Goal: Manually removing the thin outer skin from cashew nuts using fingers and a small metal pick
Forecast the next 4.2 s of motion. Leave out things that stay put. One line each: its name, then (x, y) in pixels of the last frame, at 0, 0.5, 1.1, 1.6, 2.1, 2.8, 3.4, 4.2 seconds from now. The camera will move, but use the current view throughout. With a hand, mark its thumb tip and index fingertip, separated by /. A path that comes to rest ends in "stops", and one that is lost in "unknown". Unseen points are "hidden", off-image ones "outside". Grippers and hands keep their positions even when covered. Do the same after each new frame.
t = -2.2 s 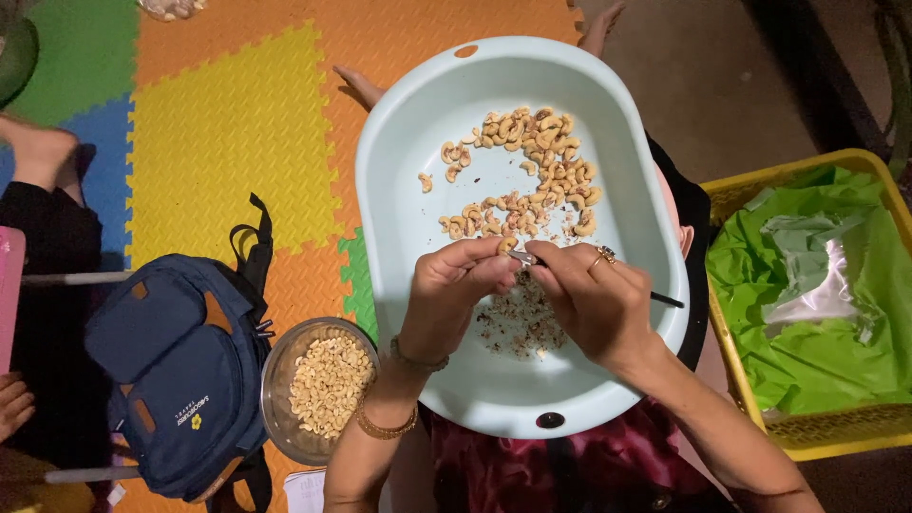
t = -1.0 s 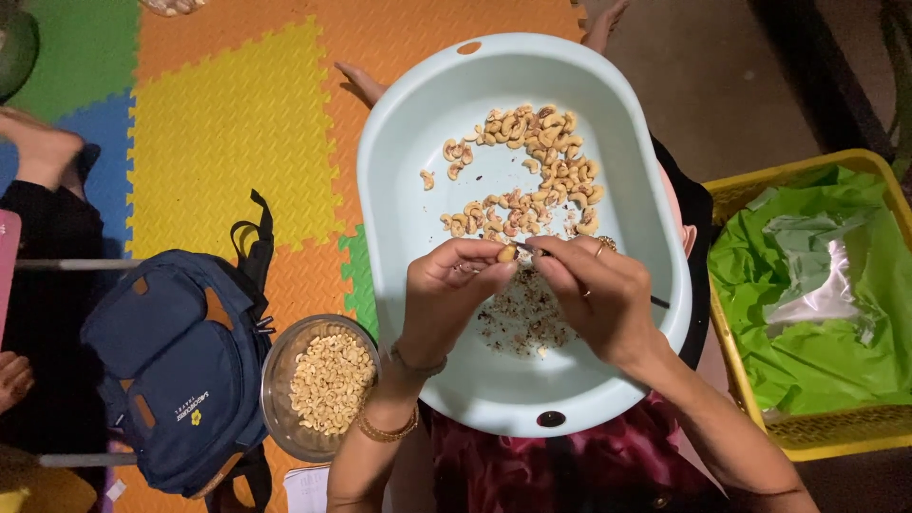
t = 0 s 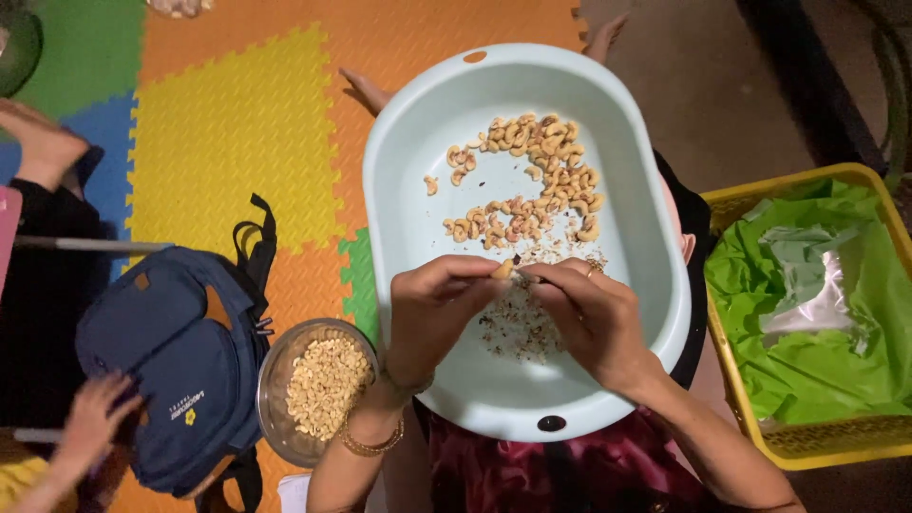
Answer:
small metal pick with black handle: (577, 295) (597, 291) (597, 289) (624, 264) (664, 265) (663, 260) (600, 275) (591, 291)
cashew nut: (503, 269) (531, 255) (522, 256) hidden hidden hidden hidden hidden
cashew nut: hidden hidden hidden hidden hidden hidden (545, 258) (521, 266)
left hand: (509, 292)/(499, 271) (527, 277)/(521, 255) (520, 275)/(512, 255) (352, 308)/(350, 299) (335, 351)/(328, 344) (534, 170)/(550, 165) (545, 277)/(556, 245) (518, 294)/(517, 255)
right hand: (539, 284)/(523, 272) (557, 276)/(544, 260) (549, 273)/(538, 256) (643, 240)/(620, 225) (682, 243)/(654, 227) (678, 238)/(646, 225) (575, 261)/(554, 247) (551, 282)/(535, 267)

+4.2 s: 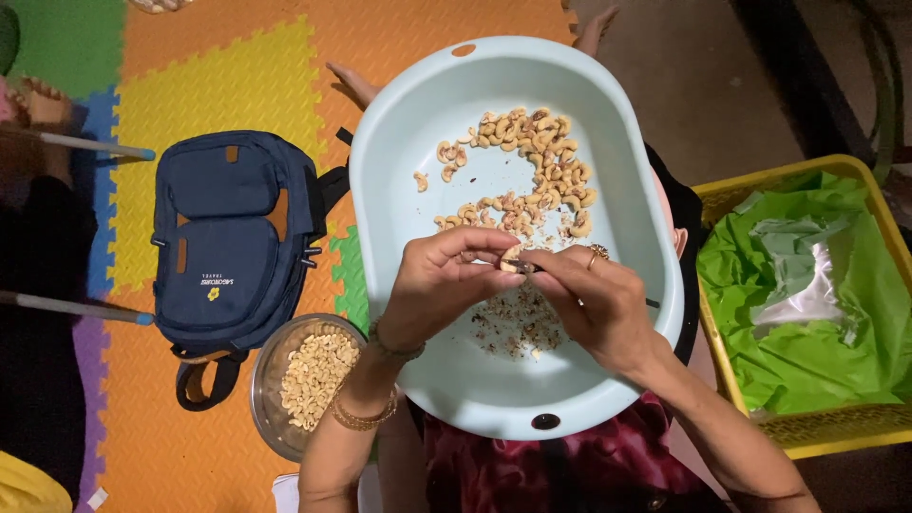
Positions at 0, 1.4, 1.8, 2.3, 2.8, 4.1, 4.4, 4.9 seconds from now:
left hand: (509, 288)/(507, 248) (506, 267)/(502, 239) (502, 261)/(498, 241) (500, 260)/(492, 244) (501, 262)/(494, 251) (506, 281)/(514, 260) (495, 276)/(501, 255) (496, 279)/(503, 264)
right hand: (541, 275)/(524, 260) (535, 262)/(514, 258) (534, 261)/(513, 257) (529, 266)/(521, 248) (526, 262)/(523, 248) (550, 266)/(536, 257) (533, 283)/(524, 271) (536, 275)/(528, 267)

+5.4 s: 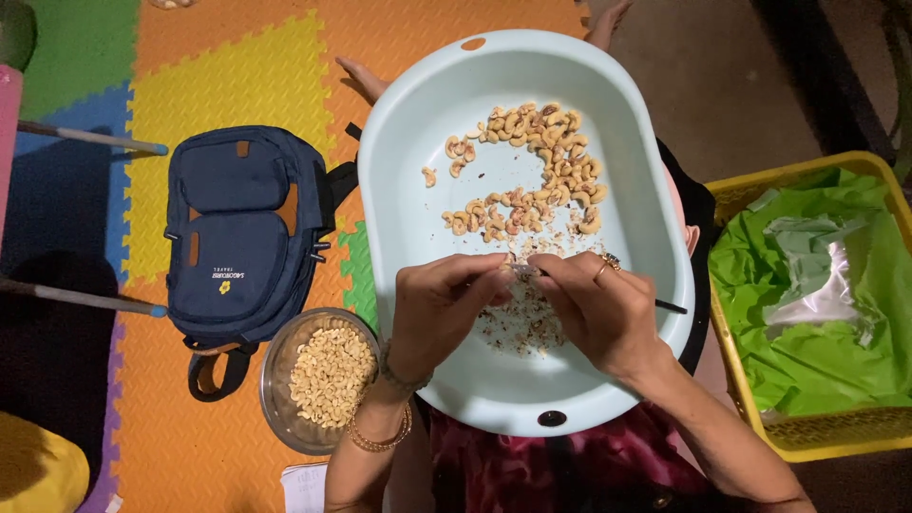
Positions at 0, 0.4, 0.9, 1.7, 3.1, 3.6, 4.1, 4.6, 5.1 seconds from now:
small metal pick with black handle: (598, 288) (597, 288) (596, 277) (599, 289) (577, 278) (592, 287) stops
cashew nut: (507, 261) (508, 261) (513, 260) (516, 265) (520, 271) (505, 263) (510, 276) (506, 267) (503, 279)
left hand: (504, 279)/(508, 262) (504, 278)/(508, 260) (506, 285)/(512, 269) (506, 275)/(519, 266) (514, 285)/(525, 282) (499, 285)/(505, 278) (505, 296)/(512, 293) (499, 286)/(504, 288) (497, 294)/(502, 296)
right hand: (542, 274)/(532, 269) (540, 275)/(529, 266) (548, 259)/(534, 253) (542, 278)/(529, 269) (529, 278)/(522, 262) (535, 275)/(526, 264) (534, 269)/(521, 262) (532, 279)/(521, 273) (521, 280)/(513, 275)

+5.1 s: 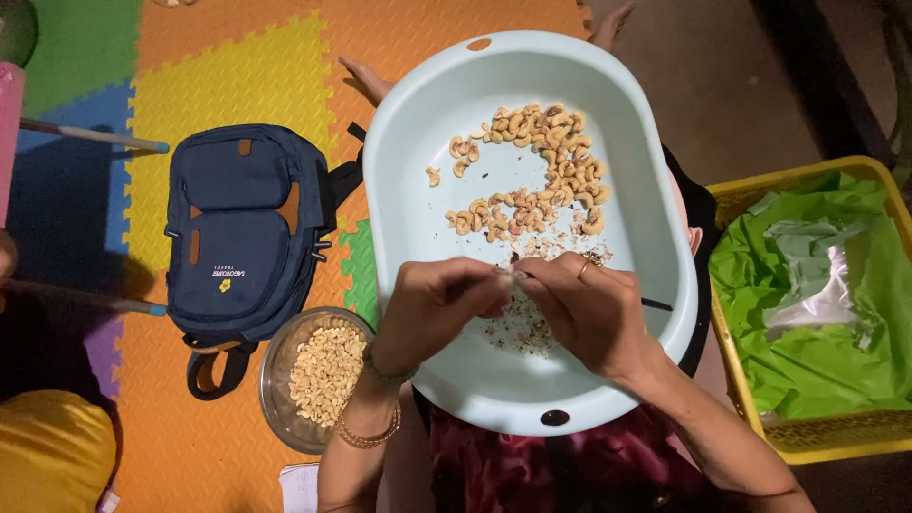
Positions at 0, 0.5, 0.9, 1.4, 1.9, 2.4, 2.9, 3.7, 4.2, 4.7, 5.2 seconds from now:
small metal pick with black handle: (591, 288) (602, 253) (611, 255) (609, 251) (600, 256) (590, 257) (585, 289) (590, 295) (598, 290) stops
cashew nut: hidden hidden hidden hidden hidden (500, 226) (522, 276) (523, 257) (522, 258) stops
left hand: (501, 291)/(506, 293) (351, 342)/(347, 350) (298, 301)/(303, 283) (460, 187)/(476, 189) (488, 224)/(488, 222) (495, 245)/(507, 215) (521, 302)/(535, 263) (521, 283)/(531, 238) (518, 283)/(529, 239) (523, 285)/(532, 242) (523, 289)/(529, 249)
right hand: (525, 278)/(517, 273) (600, 244)/(570, 233) (621, 236)/(590, 227) (615, 241)/(585, 235) (605, 244)/(578, 240) (591, 248)/(566, 243) (550, 283)/(532, 268) (560, 286)/(537, 269) (547, 280)/(532, 269) (550, 282)/(533, 275) (543, 276)/(533, 269)

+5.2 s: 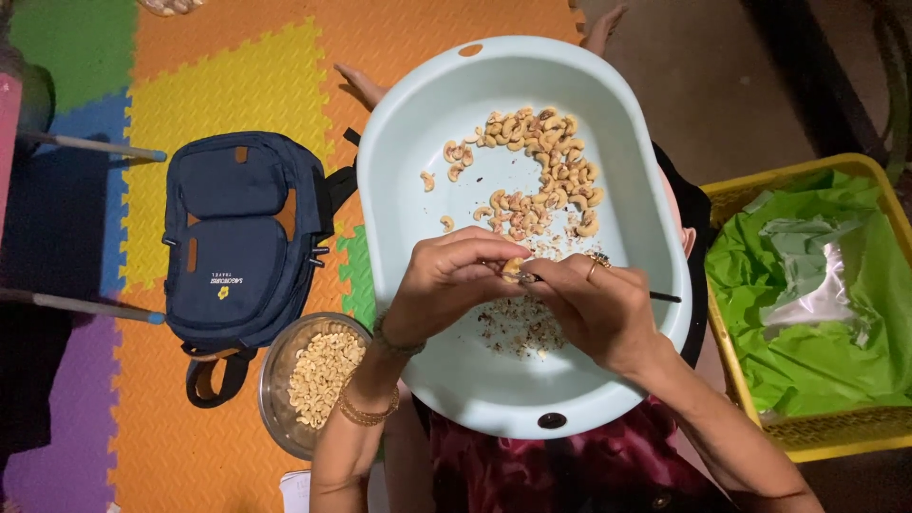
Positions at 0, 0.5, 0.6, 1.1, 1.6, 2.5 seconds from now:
left hand: (516, 291)/(521, 252) (513, 294)/(519, 257) (512, 292)/(517, 255) (516, 289)/(513, 246) (516, 291)/(513, 248) (501, 260)/(517, 239)
right hand: (536, 278)/(526, 271) (541, 275)/(531, 266) (540, 274)/(531, 263) (548, 267)/(534, 256) (536, 285)/(518, 275) (549, 260)/(535, 250)

